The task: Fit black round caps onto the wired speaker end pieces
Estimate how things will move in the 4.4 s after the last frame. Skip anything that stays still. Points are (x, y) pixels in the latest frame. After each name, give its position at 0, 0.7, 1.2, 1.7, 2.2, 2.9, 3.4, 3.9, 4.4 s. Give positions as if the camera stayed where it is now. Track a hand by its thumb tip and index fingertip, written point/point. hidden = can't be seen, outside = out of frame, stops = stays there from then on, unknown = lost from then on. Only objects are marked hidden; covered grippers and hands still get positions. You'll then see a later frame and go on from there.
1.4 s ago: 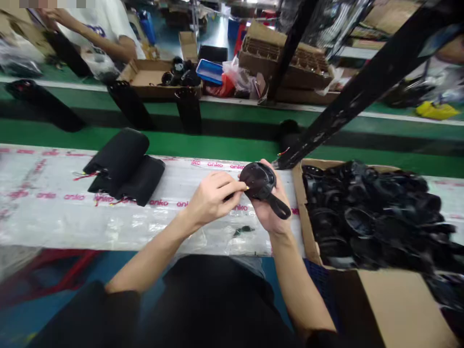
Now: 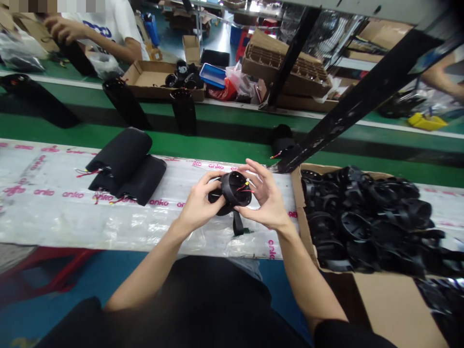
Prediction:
black cylindrical wired speaker body: (219, 197) (223, 194) (226, 193) (227, 188) (224, 189) (230, 191) (228, 146) (214, 109) (214, 109)
black round cap with strap: (237, 189) (225, 187) (227, 186) (227, 181) (224, 182) (233, 185) (234, 125) (213, 92) (213, 92)
black cylindrical wired speaker body: (283, 140) (283, 140) (283, 140) (283, 140) (283, 140) (283, 140) (283, 140) (283, 140) (311, 121)
black round cap with strap: hidden hidden hidden hidden hidden hidden (325, 189) (258, 224) (250, 218)
left hand: (225, 193)/(231, 190) (213, 194)/(223, 171) (209, 188)/(216, 182) (219, 189)/(222, 180) (215, 182)/(230, 178) (210, 192)/(223, 171) (229, 158)/(222, 135) (212, 125)/(207, 122) (261, 150)/(280, 142)
right hand: (233, 209)/(246, 162) (228, 204)/(240, 170) (240, 196)/(239, 186) (243, 196)/(239, 189) (240, 196)/(239, 186) (262, 200)/(259, 187) (315, 185)/(318, 191) (271, 213)/(265, 222) (253, 231)/(242, 207)

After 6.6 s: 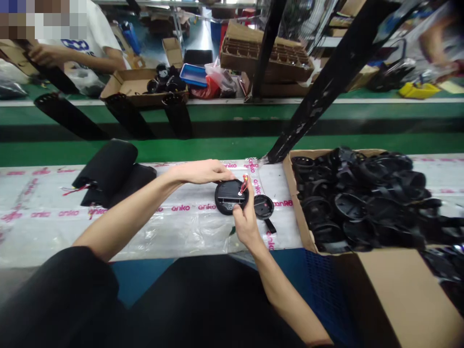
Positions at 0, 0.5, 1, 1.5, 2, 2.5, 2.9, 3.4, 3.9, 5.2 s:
black cylindrical wired speaker body: (229, 196) (233, 198) (234, 199) (238, 195) (239, 195) (240, 194) (233, 197) (229, 198) (227, 201) (224, 193)
black round cap with strap: (262, 206) (262, 206) (262, 206) (257, 203) (270, 182) (269, 187) (260, 191) (233, 194) (230, 197) (228, 187)
right hand: (234, 204)/(247, 176) (235, 203)/(243, 178) (239, 207)/(249, 178) (252, 210)/(261, 190) (281, 186)/(264, 164) (266, 202)/(266, 169) (255, 202)/(256, 167) (226, 216)/(237, 177) (249, 199)/(247, 190) (309, 196)/(313, 182)

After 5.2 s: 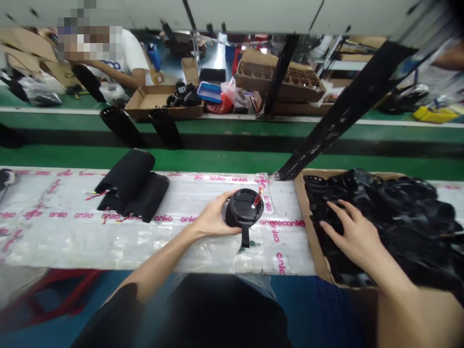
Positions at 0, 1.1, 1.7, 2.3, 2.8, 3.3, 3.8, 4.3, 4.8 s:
black cylindrical wired speaker body: (241, 213) (219, 140) stops
black round cap with strap: (245, 207) (217, 125) stops
black cylindrical wired speaker body: (126, 173) (125, 175) (244, 215) (254, 220) (253, 223) (257, 225) stops
left hand: (241, 228)/(239, 189) (133, 192)/(108, 173) (238, 233)/(243, 184) (251, 235)/(241, 203) (254, 229)/(251, 202) (259, 212)/(257, 208) (255, 206)/(257, 207) (253, 196)/(256, 207) (251, 208)/(245, 212)

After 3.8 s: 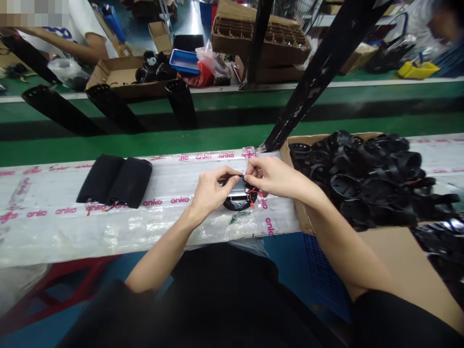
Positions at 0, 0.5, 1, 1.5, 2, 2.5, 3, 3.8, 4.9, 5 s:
black round cap with strap: hidden hidden hidden hidden hidden hidden (310, 189) (289, 197) (267, 193) (267, 193)
left hand: (239, 177)/(242, 178) (235, 166)/(241, 178) (236, 179)/(229, 183) (236, 178)/(233, 185) (227, 184)/(221, 188) (245, 185)/(245, 183) (225, 185)/(218, 197) (240, 209)/(228, 179) (231, 205)/(231, 190) (238, 200)/(238, 187)
right hand: (247, 179)/(249, 182) (247, 180)/(248, 184) (251, 175)/(255, 185) (252, 182)/(250, 183) (250, 187)/(258, 196) (250, 181)/(251, 189) (317, 191)/(303, 180) (296, 194)/(297, 181) (260, 201)/(264, 182) (266, 202)/(263, 181)

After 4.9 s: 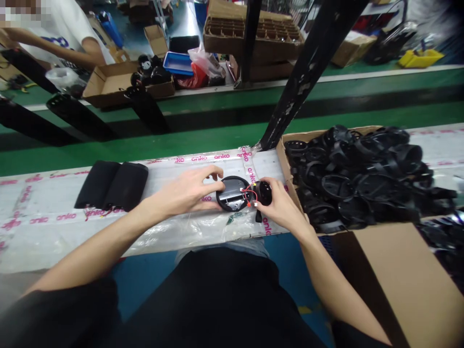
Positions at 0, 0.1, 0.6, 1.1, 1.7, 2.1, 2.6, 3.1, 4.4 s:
black cylindrical wired speaker body: (233, 193) (232, 193) (241, 192) (236, 190) (238, 192) (236, 192) (231, 194) (228, 195) (221, 192)
black round cap with strap: (262, 193) (262, 193) (264, 187) (280, 192) (268, 182) (263, 182) (258, 184) (253, 187) (218, 187)
left hand: (224, 207)/(223, 192) (230, 202)/(230, 189) (250, 194)/(254, 196) (255, 189)/(256, 191) (251, 184)/(253, 183) (252, 183)/(254, 186) (249, 184)/(254, 181) (252, 188)/(249, 187) (218, 185)/(223, 178)
right hand: (256, 201)/(259, 182) (262, 202)/(259, 181) (267, 190)/(257, 177) (297, 198)/(278, 174) (272, 204)/(274, 169) (266, 206)/(274, 170) (276, 200)/(267, 169) (270, 204)/(262, 169) (246, 193)/(250, 182)

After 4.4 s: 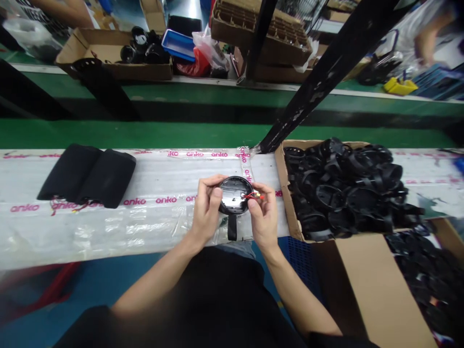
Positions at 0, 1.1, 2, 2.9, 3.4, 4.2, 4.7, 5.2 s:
black cylindrical wired speaker body: (233, 199) (235, 204) (202, 98) (190, 95) stops
black round cap with strap: (234, 194) (237, 199) (201, 82) (187, 74) stops
black cylindrical wired speaker body: (110, 178) (110, 178) (118, 178) (224, 202) (225, 202) (228, 200) (226, 204) (226, 204)
left hand: (221, 187)/(226, 179) (228, 191)/(241, 178) (131, 188)/(81, 161) (226, 225)/(211, 185) (227, 206)/(224, 177) (225, 198)/(232, 181) (216, 188)/(210, 192) (235, 187)/(227, 193)
right hand: (249, 198)/(252, 185) (235, 218)/(244, 181) (194, 104)/(197, 97) (233, 220)/(235, 184) (227, 213)/(236, 190) (239, 186)/(238, 188) (233, 185)/(233, 186) (236, 187)/(240, 200)

